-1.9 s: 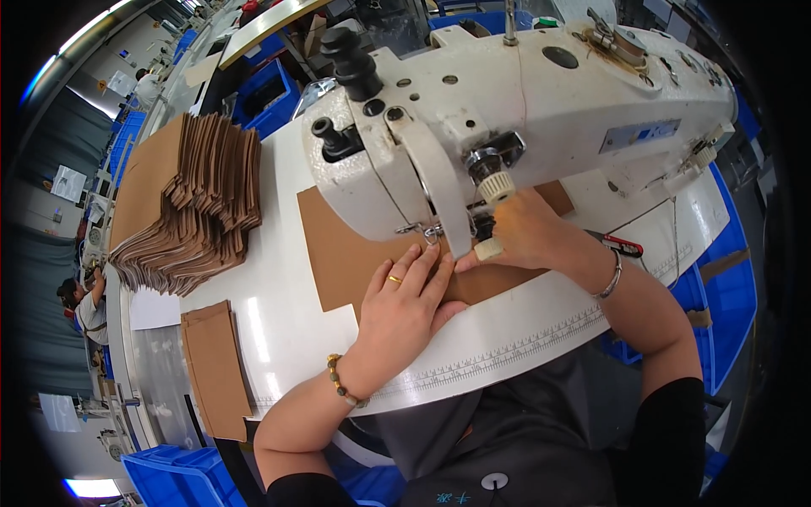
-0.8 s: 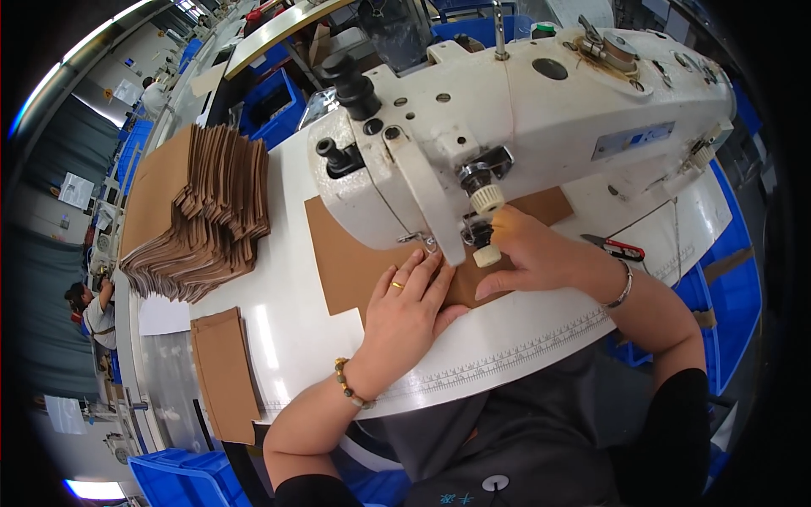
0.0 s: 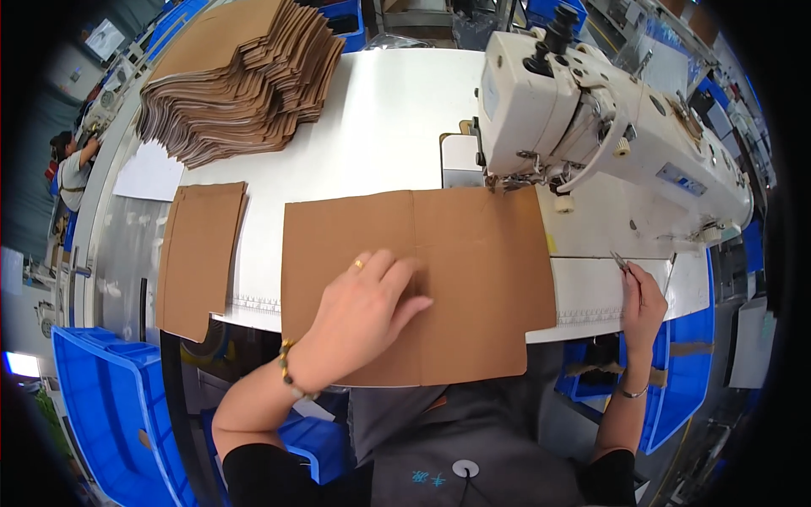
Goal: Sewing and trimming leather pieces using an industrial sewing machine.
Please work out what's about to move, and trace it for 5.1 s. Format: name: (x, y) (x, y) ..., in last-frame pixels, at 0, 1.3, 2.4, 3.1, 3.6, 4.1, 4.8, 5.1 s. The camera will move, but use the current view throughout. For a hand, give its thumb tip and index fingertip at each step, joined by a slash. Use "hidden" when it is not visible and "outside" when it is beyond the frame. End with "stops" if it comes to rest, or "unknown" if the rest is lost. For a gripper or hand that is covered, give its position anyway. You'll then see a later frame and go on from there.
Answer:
brown leather panel: (418, 281) (431, 265) (441, 265) (422, 263) (127, 253) (213, 236) stops
red and black thread snips: (625, 267) (437, 299) (620, 268) (608, 273) (604, 274) stops
left hand: (423, 312)/(415, 279) (417, 284)/(421, 255) (323, 353)/(321, 353) (317, 320)/(312, 347) (83, 260)/(91, 256) (130, 244)/(112, 247) (228, 52)/(223, 56) (226, 48)/(227, 47)
right hand: (630, 277)/(629, 264) (446, 306)/(454, 295) (619, 270)/(623, 263) (606, 271)/(613, 263) (602, 275)/(608, 265) (600, 274)/(606, 264) (597, 277)/(607, 262) (593, 281)/(604, 264)

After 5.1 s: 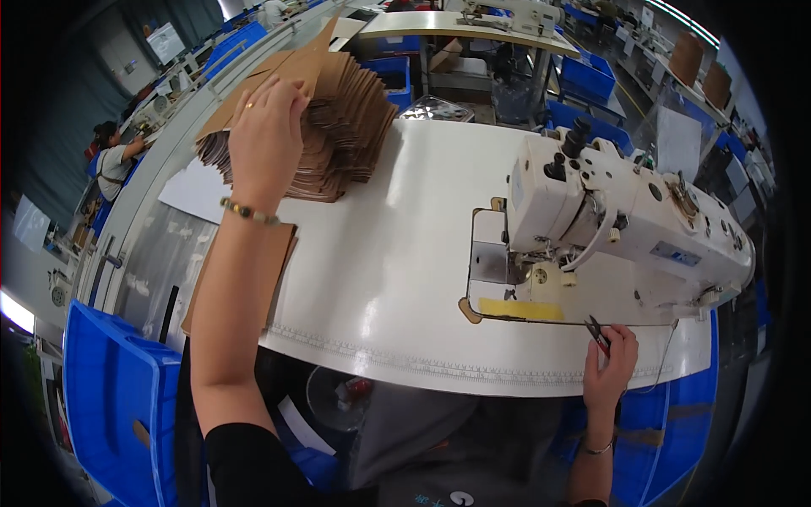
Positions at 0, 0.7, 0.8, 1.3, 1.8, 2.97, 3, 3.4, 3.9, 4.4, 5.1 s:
brown leather panel: (281, 74) (425, 264) (443, 265) (501, 274) (501, 264) (490, 256) (490, 256) (490, 258) (499, 265) (519, 276) (518, 275)
left hand: (302, 104)/(302, 103) (445, 361)/(445, 345) (438, 346)/(440, 320) (488, 347)/(494, 293) (503, 340)/(506, 287) (509, 337)/(510, 286) (508, 337)/(510, 286) (505, 336)/(509, 286) (500, 337)/(507, 287) (496, 339)/(503, 284) (494, 339)/(504, 285)
right hand: (596, 345)/(606, 330) (512, 324)/(506, 297) (531, 322)/(525, 296) (594, 312)/(583, 287) unknown

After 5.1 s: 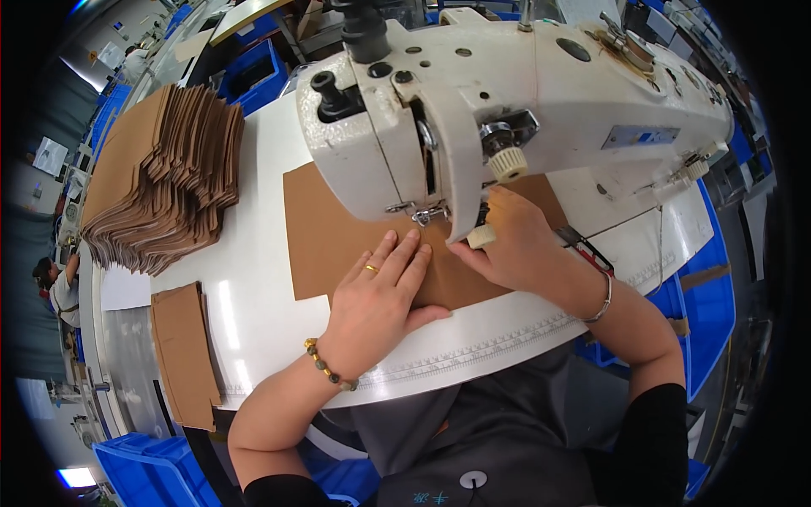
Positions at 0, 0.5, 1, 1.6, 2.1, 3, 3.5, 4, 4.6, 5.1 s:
brown leather panel: (424, 241) (424, 245) (424, 240) (425, 234) (425, 231) (418, 225) (363, 331) (370, 328) (353, 327) (354, 332)
red and black thread snips: (593, 256) (593, 256) (593, 256) (593, 256) (593, 256) (588, 245) (586, 240) (540, 269) (394, 347) (412, 343)
left hand: (440, 313)/(424, 248) (445, 307)/(426, 247) (445, 307)/(425, 248) (443, 302)/(424, 242) (441, 296)/(422, 236) (437, 294)/(419, 239) (380, 388)/(359, 350) (376, 332)/(364, 326) (370, 335)/(361, 314) (370, 346)/(353, 315)
right hand: (458, 250)/(465, 228) (453, 240)/(456, 219) (453, 239)/(455, 218) (450, 234)/(451, 212) (446, 236)/(451, 209) (481, 230)/(486, 225) (596, 251)/(590, 232) (537, 280)/(538, 262) (406, 348)/(405, 337) (428, 345)/(425, 334)

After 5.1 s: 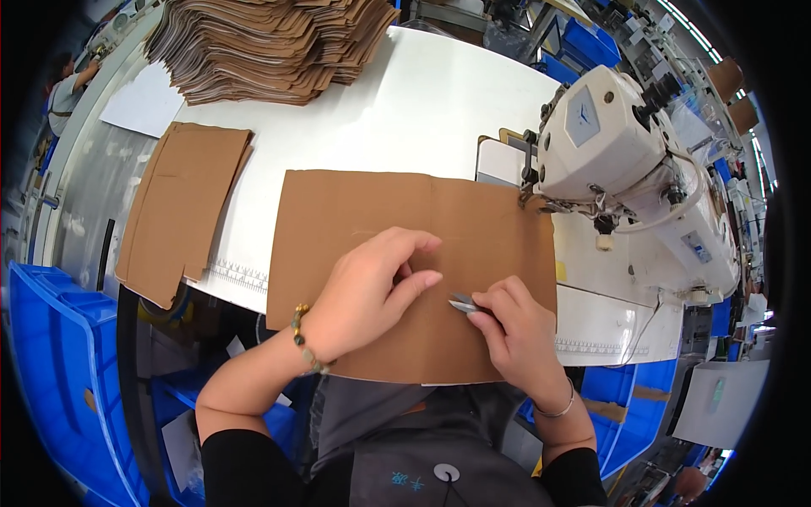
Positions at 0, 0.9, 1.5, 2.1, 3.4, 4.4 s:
brown leather panel: (421, 269) (411, 244) (404, 246) (397, 248) (397, 231) (400, 234)
red and black thread snips: (468, 305) (446, 334) (418, 330) (429, 328) (433, 303) (407, 335)
left hand: (431, 290)/(429, 252) (381, 249)/(391, 255) unknown
right hand: (475, 315)/(479, 303) (435, 321)/(433, 313) (438, 310)/(427, 302) (441, 317)/(438, 313) (425, 315)/(441, 297) (426, 317)/(421, 298)

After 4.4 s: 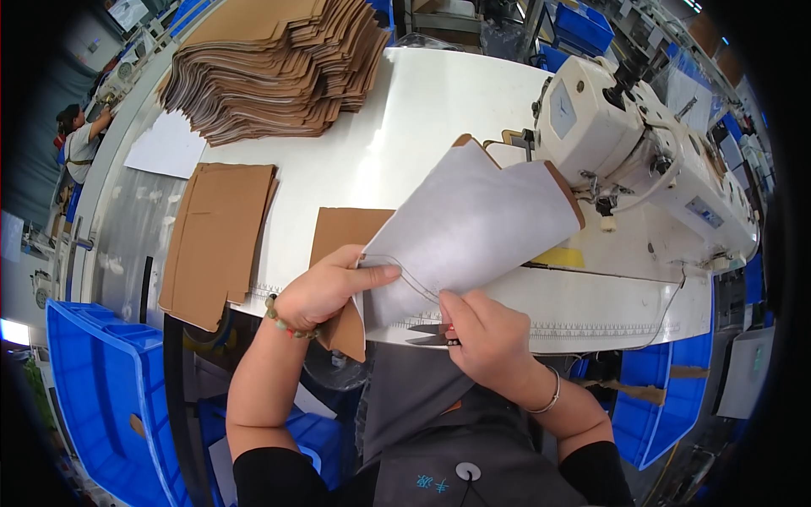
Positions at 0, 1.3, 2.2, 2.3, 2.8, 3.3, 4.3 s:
brown leather panel: (421, 243) (421, 246) (427, 256) (427, 255) (426, 255) (426, 255) (429, 278)
red and black thread snips: (436, 335) (458, 308) (473, 297) (475, 298) (477, 298) (477, 298) (501, 308)
left hand: (397, 266)/(409, 261) (402, 272)/(412, 266) (408, 279)/(418, 272) unknown
right hand: (453, 316)/(445, 299) (449, 312)/(448, 298) (476, 305)/(460, 297) (476, 305)/(460, 297) (474, 306)/(459, 296) (473, 307)/(460, 297) (488, 329)/(494, 306)

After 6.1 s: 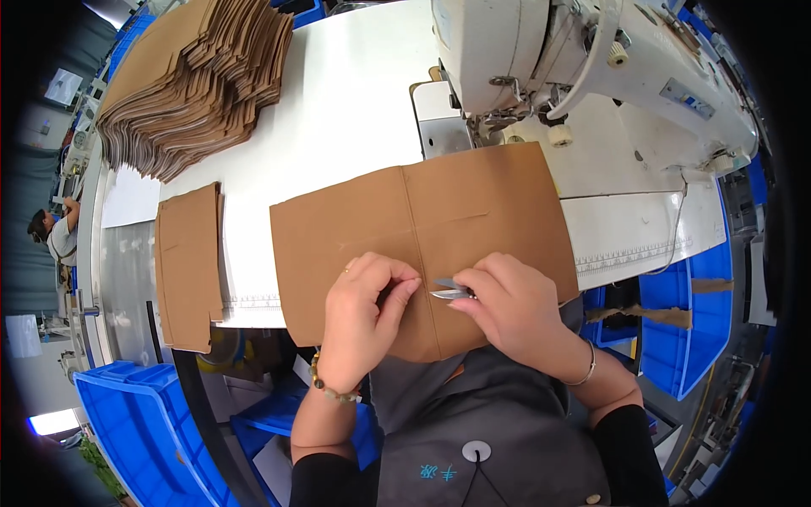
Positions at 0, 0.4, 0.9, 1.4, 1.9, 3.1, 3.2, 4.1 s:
brown leather panel: (422, 248) (421, 249) (422, 253) (422, 253) (422, 253) (432, 263) (434, 263) (146, 268)
red and black thread snips: (454, 290) (441, 289) (464, 269) (611, 204) (610, 201) (607, 208) stops
left hand: (408, 282)/(405, 281) (414, 282)/(409, 282) (396, 288)/(394, 289) (324, 326)/(326, 330) (331, 330)/(324, 340) (309, 347)/(328, 358) (309, 347)/(327, 355) (90, 300)/(94, 293)
right hand: (462, 307)/(467, 285) (449, 303)/(454, 284) (477, 275)/(487, 266) (610, 205)/(614, 201) (607, 203)/(614, 198) stops

